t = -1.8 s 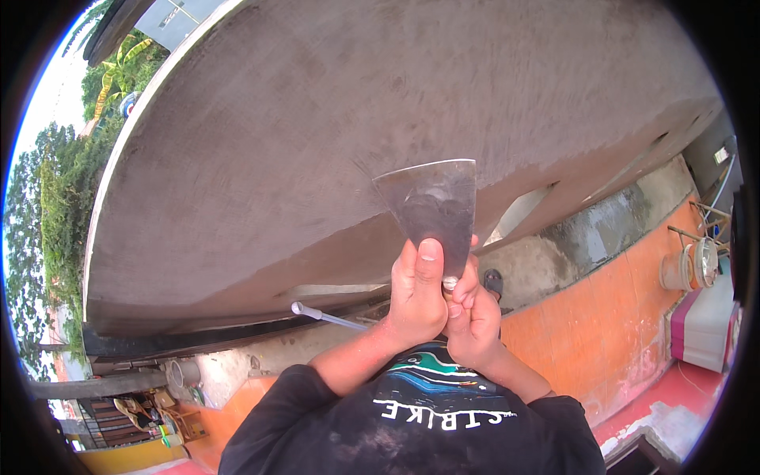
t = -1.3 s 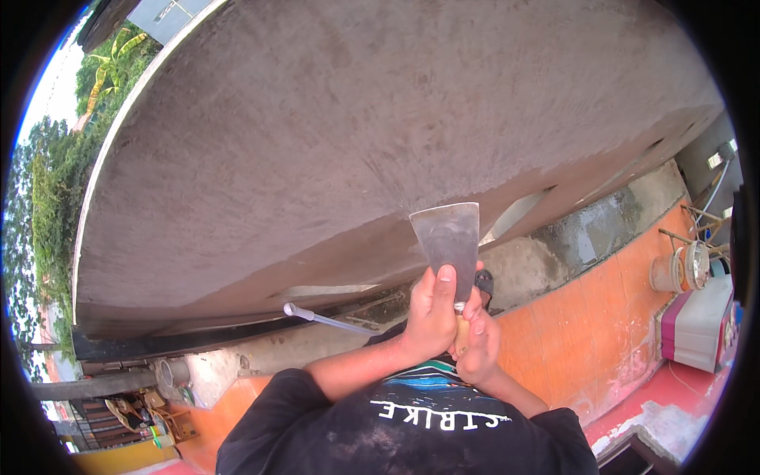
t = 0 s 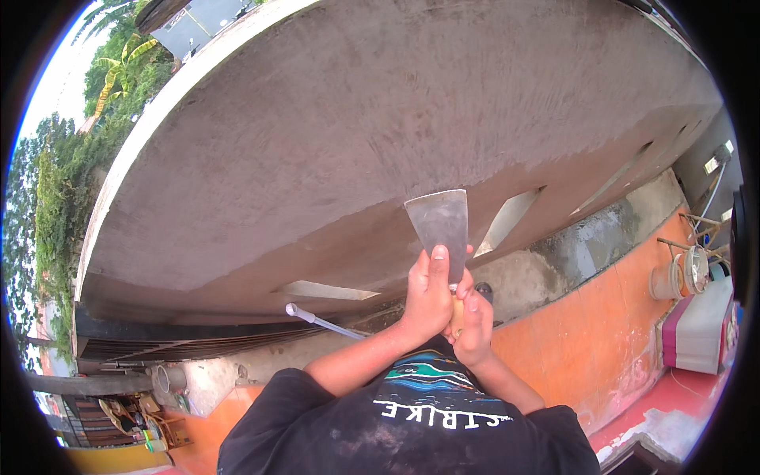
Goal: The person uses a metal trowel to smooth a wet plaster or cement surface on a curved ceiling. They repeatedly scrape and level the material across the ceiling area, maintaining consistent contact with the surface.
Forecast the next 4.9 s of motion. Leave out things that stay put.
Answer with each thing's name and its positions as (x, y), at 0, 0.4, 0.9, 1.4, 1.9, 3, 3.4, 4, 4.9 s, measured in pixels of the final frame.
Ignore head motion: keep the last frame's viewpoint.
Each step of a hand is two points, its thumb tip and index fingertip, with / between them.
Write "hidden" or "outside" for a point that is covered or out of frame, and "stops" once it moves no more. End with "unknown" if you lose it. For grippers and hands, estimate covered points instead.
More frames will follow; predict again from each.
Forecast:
metal scraper with wooden handle: (446, 241) (456, 227) (447, 198) (448, 228) (449, 233) (449, 211) (443, 235) (442, 235) (439, 203)
left hand: (440, 241)/(466, 246) (449, 229)/(477, 235) (440, 215)/(471, 218) (438, 228)/(467, 234) (442, 239)/(470, 246) (438, 219)/(473, 226) (431, 233)/(463, 240) (431, 240)/(462, 248) (428, 212)/(463, 221)
right hand: (478, 294)/(446, 293) (493, 286)/(456, 286) (488, 270)/(453, 270) (481, 277)/(451, 282) (480, 292)/(459, 293) (483, 276)/(455, 276) (465, 282)/(441, 284) (469, 291)/(446, 296) (468, 268)/(445, 265)

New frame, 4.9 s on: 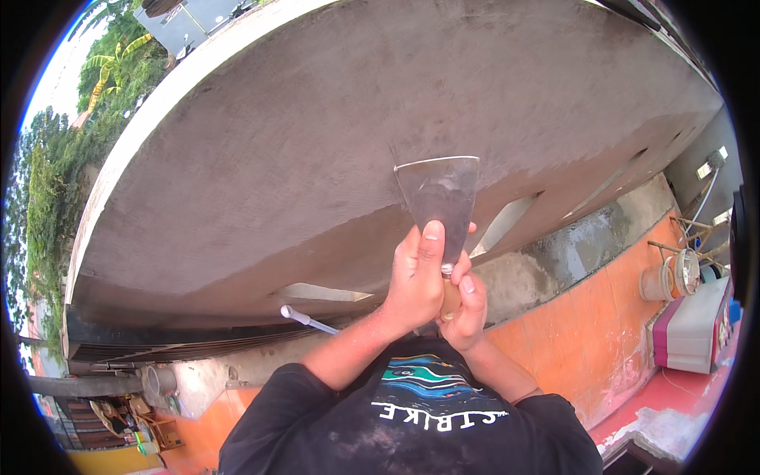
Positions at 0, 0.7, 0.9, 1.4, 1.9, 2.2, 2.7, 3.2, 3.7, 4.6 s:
metal scraper with wooden handle: (442, 216) (446, 207) (449, 242) (459, 227) (449, 239) (447, 238) (448, 236) (446, 241) (447, 219) (442, 218)
left hand: (433, 226)/(465, 235) (435, 226)/(469, 233) (441, 243)/(472, 253) (448, 230)/(482, 239) (440, 245)/(468, 253) (437, 243)/(467, 250) (439, 242)/(466, 248) (435, 242)/(467, 249) (429, 231)/(467, 238) (430, 232)/(465, 238)
right hand: (469, 281)/(446, 277) (466, 288)/(453, 279) (464, 304)/(447, 301) (473, 294)/(453, 292) (462, 298)/(447, 305) (461, 296)/(449, 304) (464, 291)/(449, 299) (459, 297)/(449, 303) (460, 286)/(449, 295) (457, 285)/(446, 291)

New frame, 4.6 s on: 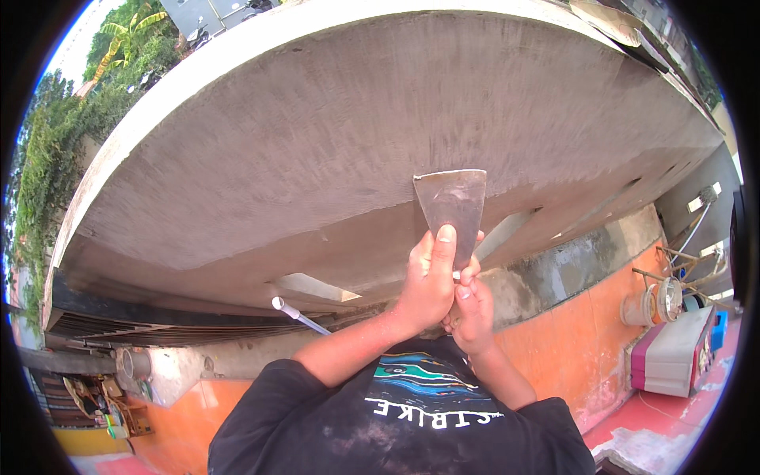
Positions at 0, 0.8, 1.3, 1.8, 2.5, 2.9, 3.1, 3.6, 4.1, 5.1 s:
metal scraper with wooden handle: (454, 221) (459, 236) (459, 208) (452, 247) (455, 247) (453, 239) (458, 238) (453, 252) (461, 220) (461, 238)
left hand: (445, 231)/(473, 242) (450, 241)/(475, 254) (447, 218)/(478, 232) (444, 247)/(469, 262) (446, 247)/(475, 261) (442, 239)/(474, 253) (445, 241)/(479, 253) (442, 253)/(471, 267) (444, 225)/(478, 239) (453, 237)/(483, 252)
right hand: (461, 285)/(449, 291) (463, 295)/(449, 302) (467, 279)/(448, 281) (456, 299)/(445, 309) (459, 302)/(445, 305) (451, 294)/(448, 298) (457, 295)/(452, 302) (452, 304)/(447, 313) (459, 281)/(450, 291) (465, 293)/(454, 302)

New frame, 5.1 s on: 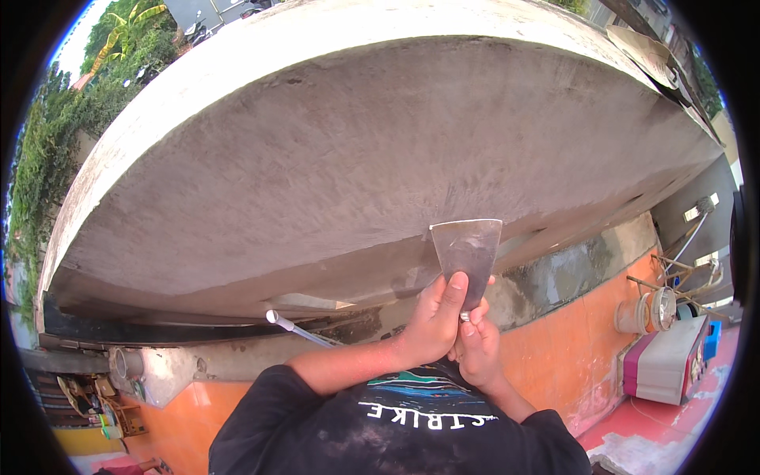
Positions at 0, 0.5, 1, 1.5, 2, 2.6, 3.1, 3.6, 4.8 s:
metal scraper with wooden handle: (465, 267) (454, 278) (468, 273) (449, 277) (457, 270) (456, 268) (464, 254) (458, 233) (439, 278)
left hand: (459, 270)/(487, 282) (445, 280)/(472, 291) (456, 280)/(487, 284) (438, 283)/(465, 289) (449, 276)/(476, 284) (444, 276)/(473, 282) (446, 265)/(478, 272) (442, 257)/(474, 263) (429, 283)/(454, 290)
right hand: (467, 323)/(455, 330) (450, 329)/(440, 339) (466, 326)/(453, 335) (447, 322)/(433, 329) (460, 320)/(439, 324) (452, 317)/(440, 329) (455, 310)/(441, 318) (451, 302)/(441, 313) (439, 327)/(432, 339)

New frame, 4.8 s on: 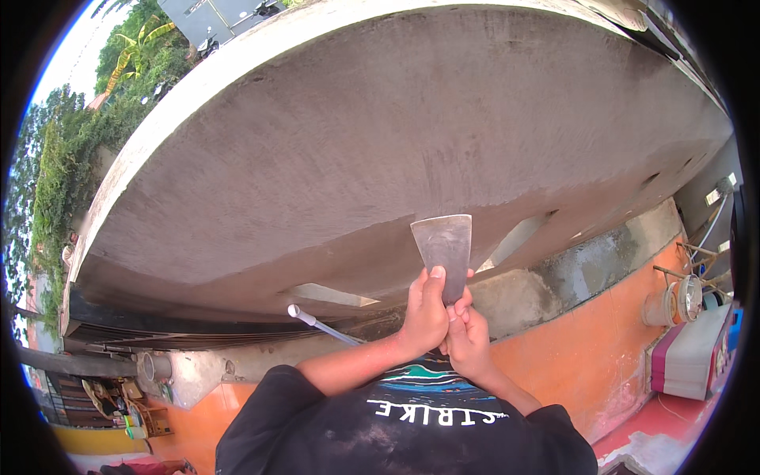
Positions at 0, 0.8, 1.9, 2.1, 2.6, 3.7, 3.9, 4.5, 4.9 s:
metal scraper with wooden handle: (448, 261) (448, 258) (454, 227) (458, 254) (448, 248) (447, 243) (448, 243) (442, 241) (447, 251)
left hand: (436, 266)/(463, 273) (438, 256)/(467, 268) (440, 242)/(471, 256) (445, 256)/(473, 268) (437, 242)/(465, 257) (436, 244)/(463, 257) (438, 245)/(464, 258) (434, 244)/(459, 258) (441, 261)/(464, 272)
right hand: (450, 312)/(443, 325) (445, 303)/(442, 315) (455, 294)/(448, 308) (460, 303)/(453, 320) (449, 290)/(444, 305) (457, 285)/(445, 305) (457, 287)/(450, 305) (448, 284)/(437, 300) (453, 287)/(442, 309)

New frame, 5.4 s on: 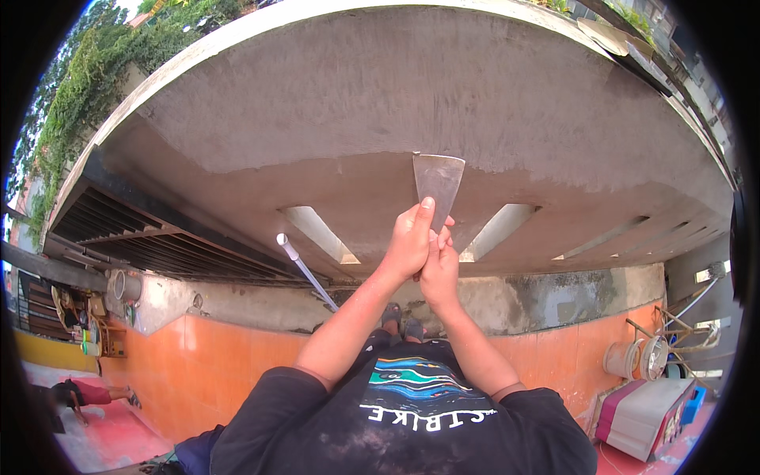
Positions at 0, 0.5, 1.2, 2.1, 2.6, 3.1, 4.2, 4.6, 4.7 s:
metal scraper with wooden handle: (437, 195) (436, 196) (432, 204) (435, 211) (471, 168) (438, 215) (437, 209) (457, 184) (448, 210)
left hand: (432, 195)/(449, 221) (426, 199)/(445, 228) (425, 206)/(442, 233) (434, 219)/(451, 237) (451, 177)/(472, 207) (435, 216)/(452, 240) (434, 207)/(450, 232) (450, 187)/(468, 214) (446, 211)/(461, 236)
right hand: (431, 231)/(432, 247) (429, 239)/(417, 256) (429, 241)/(417, 265) (431, 265)/(418, 270) (444, 235)/(427, 224) (428, 263)/(415, 270) (431, 253)/(419, 257) (451, 239)/(430, 244) (445, 258)/(427, 265)

